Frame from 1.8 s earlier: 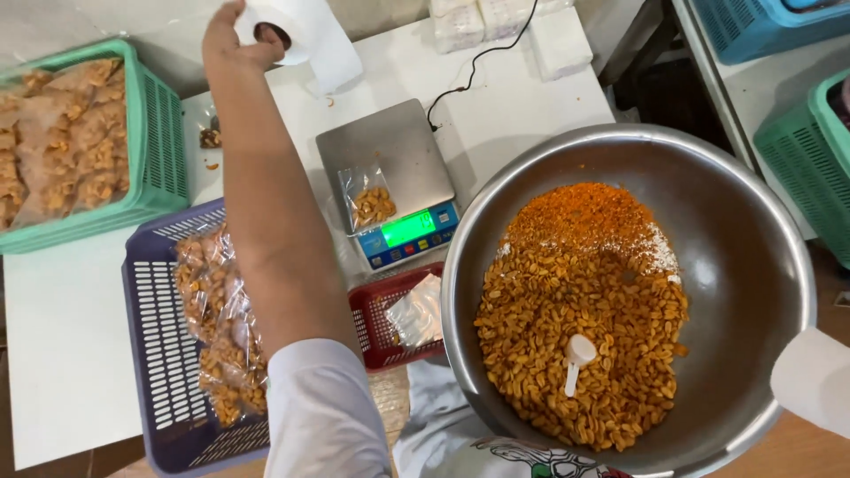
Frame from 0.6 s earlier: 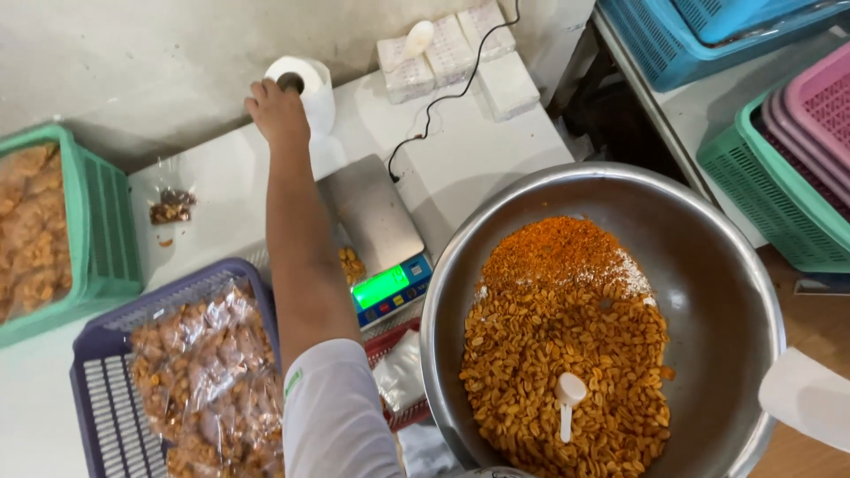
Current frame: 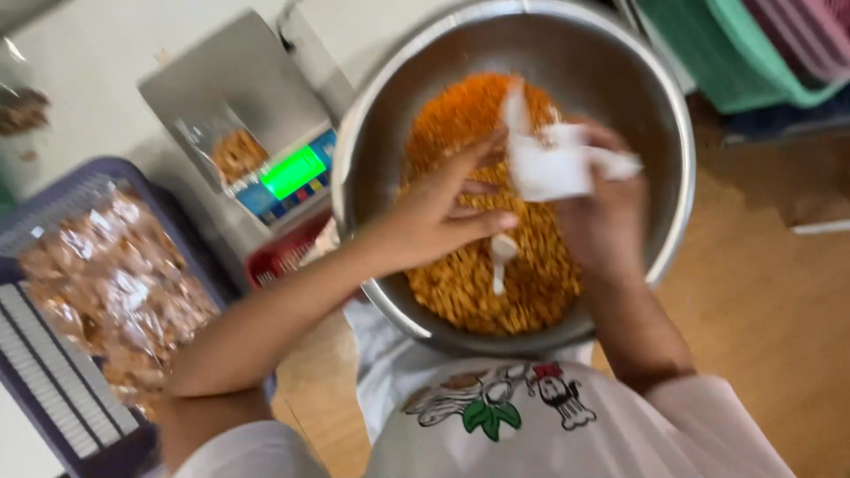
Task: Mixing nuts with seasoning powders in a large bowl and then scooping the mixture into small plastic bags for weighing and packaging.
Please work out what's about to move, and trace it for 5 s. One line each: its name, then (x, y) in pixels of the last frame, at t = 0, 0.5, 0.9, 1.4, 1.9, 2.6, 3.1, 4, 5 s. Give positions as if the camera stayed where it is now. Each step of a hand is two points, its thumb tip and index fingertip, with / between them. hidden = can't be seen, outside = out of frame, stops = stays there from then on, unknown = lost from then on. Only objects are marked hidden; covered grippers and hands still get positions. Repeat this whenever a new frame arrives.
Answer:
white paper towel sheet: (555, 162) (532, 226) (499, 274) (517, 268) (508, 286) (476, 233) (511, 223) (492, 199) (681, 221)
large steel bowl of seasoned nuts: (513, 175) (513, 175) (513, 175) (513, 175) (513, 175) (513, 175) (513, 175) (513, 175) (510, 198)
small white plastic scoop: (502, 254) (502, 254) (496, 248) (488, 242) (488, 242) (480, 204) (475, 175) (478, 163) (341, 144)
left hand: (516, 221)/(500, 129) (490, 283)/(477, 234) (441, 311)/(437, 279) (476, 283)/(491, 286) (479, 278)/(489, 285) (472, 257)/(466, 268) (483, 219)/(471, 234) (480, 200)/(471, 214) (358, 179)/(371, 165)
right hand: (572, 154)/(578, 128) (555, 222)/(535, 211) (502, 282)/(490, 251) (516, 292)/(511, 247) (490, 259)/(486, 248) (474, 240)/(467, 225) (491, 202)/(487, 201) (482, 184)/(476, 176) (689, 209)/(694, 201)

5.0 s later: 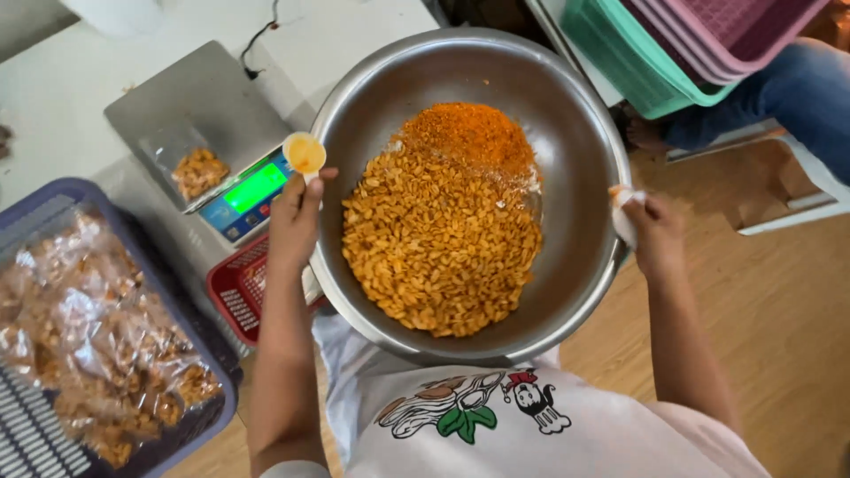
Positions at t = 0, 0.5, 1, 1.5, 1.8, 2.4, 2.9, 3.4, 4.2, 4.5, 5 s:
white paper towel sheet: (623, 212) (428, 121) (487, 131) (546, 154) (429, 102) (542, 165) (656, 172) (512, 103) (642, 181) (655, 146) (506, 112)
large steel bowl of seasoned nuts: (465, 197) (475, 195) (471, 186) (471, 186) (471, 186) (466, 183) (469, 180) (472, 179) (468, 178) (471, 179) (475, 181)
right hand: (628, 201)/(632, 193) (426, 143)/(418, 139) (473, 166)/(475, 169) (544, 192)/(554, 188) (423, 132)/(434, 131) (539, 204)/(540, 195) (632, 218)/(630, 217) (493, 135)/(501, 138) (623, 228)/(624, 222) (623, 194)/(628, 189) (491, 136)/(490, 133)

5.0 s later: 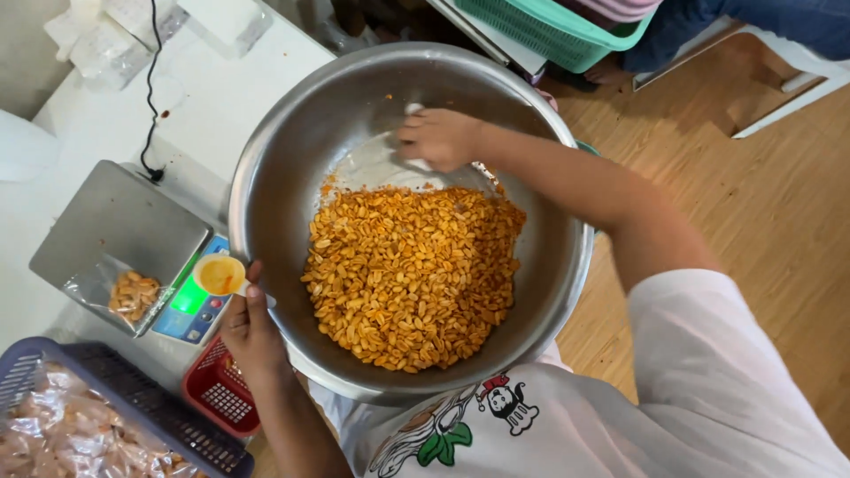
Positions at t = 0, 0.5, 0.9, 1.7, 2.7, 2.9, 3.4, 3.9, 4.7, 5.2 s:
white paper towel sheet: (413, 133) (526, 128) (619, 145) (511, 171) hidden hidden hidden hidden hidden hidden
large steel bowl of seasoned nuts: (409, 222) (405, 216) (402, 217) (405, 216) (384, 222) (385, 218) (385, 226) (384, 228) (388, 226) (379, 224)
small white plastic scoop: (222, 276) (218, 276) (224, 279) (220, 277) (231, 363) (233, 360) (238, 363) (238, 363) (230, 352) (125, 334)
left hand: (252, 288)/(249, 268) (253, 285)/(252, 268) (257, 285)/(256, 267) (252, 287)/(250, 268) (264, 357)/(257, 340) (267, 355)/(259, 337) (271, 359)/(261, 341) (273, 358)/(263, 340) (261, 351)/(255, 334) (167, 339)/(175, 303)
right hand: (409, 163)/(407, 159) (536, 178)/(528, 175) (590, 193)/(592, 181) (510, 209)/(511, 209) (557, 158)/(557, 164) (552, 158)/(553, 163) (558, 152)/(559, 156) (570, 157)/(570, 161) (598, 174)/(549, 165) (553, 127)/(549, 108)

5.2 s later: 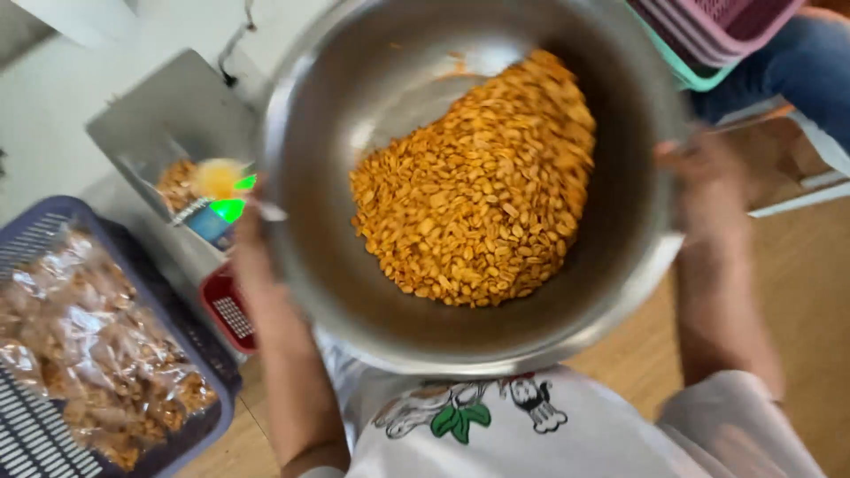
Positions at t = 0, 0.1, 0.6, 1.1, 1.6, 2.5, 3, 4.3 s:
large steel bowl of seasoned nuts: (473, 173) (514, 152) (443, 79) (435, 143) (429, 113) (433, 123) (448, 151) (465, 182)
small white plastic scoop: (223, 182) (262, 151) (201, 58) (155, 131) (67, 137) (188, 194) (218, 202) (461, 257)
left hand: (256, 199)/(268, 176) (285, 167)/(296, 148) (231, 72)/(241, 56) (198, 154)/(211, 133) (121, 164)/(144, 134) (224, 209)/(234, 185) (251, 209)/(260, 192) (179, 157)/(159, 153)
right hand: (663, 145)/(664, 128) (715, 114)/(721, 89) (633, 75)/(631, 50) (631, 145)/(634, 132) (663, 177)/(666, 156) (648, 137)/(628, 136) (707, 160)/(620, 136) (478, 266)/(472, 259)

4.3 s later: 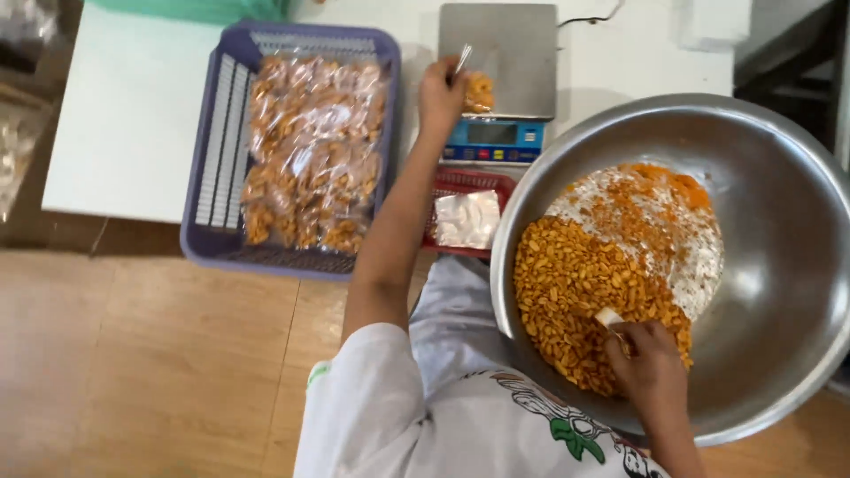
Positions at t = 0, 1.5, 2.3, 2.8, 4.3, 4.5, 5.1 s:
large steel bowl of seasoned nuts: (675, 268) (690, 268) (726, 273) stops
small white plastic scoop: (611, 320) (766, 362) (628, 315) (611, 315) (694, 301) (683, 303) (736, 337)
small clear plastic bag: hidden hidden hidden (441, 195) (595, 307) (533, 143) (483, 85)
left hand: (467, 72)/(455, 58) (548, 219)/(536, 205) (475, 221)/(465, 201) (469, 215)/(462, 182) (592, 281)/(606, 271) (535, 115)/(541, 133) (483, 213)/(472, 197)
right hand: (621, 339)/(618, 329) (768, 383)/(780, 373) (639, 334)/(639, 321) (643, 326)/(639, 316) (712, 321)/(717, 313) (700, 322)/(710, 302) (724, 349)/(733, 341)

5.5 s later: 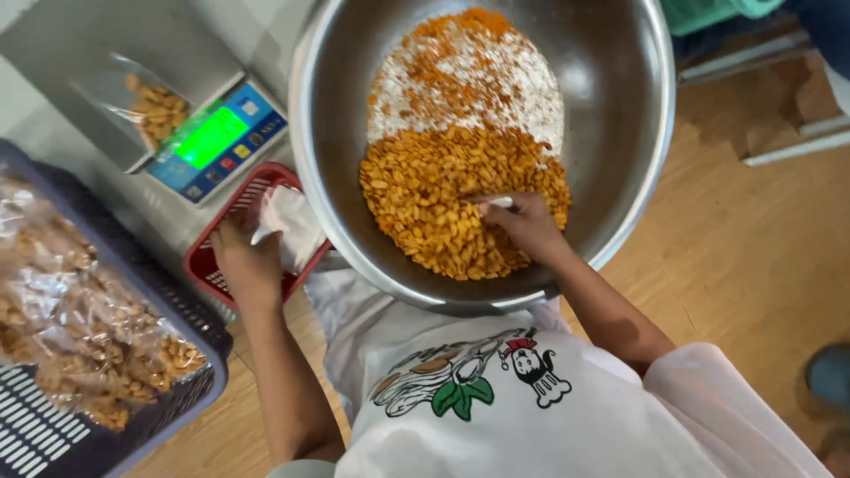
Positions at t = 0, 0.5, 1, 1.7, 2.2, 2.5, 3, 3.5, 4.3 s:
small white plastic scoop: (478, 207) (444, 199) (406, 208) (535, 136) (426, 139) (409, 156) (454, 189) (448, 155) (488, 145)
small clear plastic bag: (149, 106) (149, 106) (149, 106) (149, 106) (338, 187) (427, 226) (126, 100) (148, 107) (148, 107)
small clear plastic bag: hidden (232, 244) (418, 247) (74, 87) (112, 109) (112, 109) (91, 94) (69, 78) hidden
left hand: (280, 236)/(245, 226) (304, 247)/(304, 251) (416, 244)/(408, 204) (68, 80)/(71, 78) (311, 160)/(320, 147) (432, 212)/(437, 188) (219, 151)/(228, 145) outside (206, 123)/(202, 112)
right hand: (484, 207)/(479, 199) (466, 191)/(464, 181) (458, 222)/(433, 231) (549, 165)/(557, 147) (451, 161)/(442, 142) (435, 166)/(420, 149) (476, 188)/(465, 177) (469, 176)/(453, 159) (513, 175)/(503, 156)

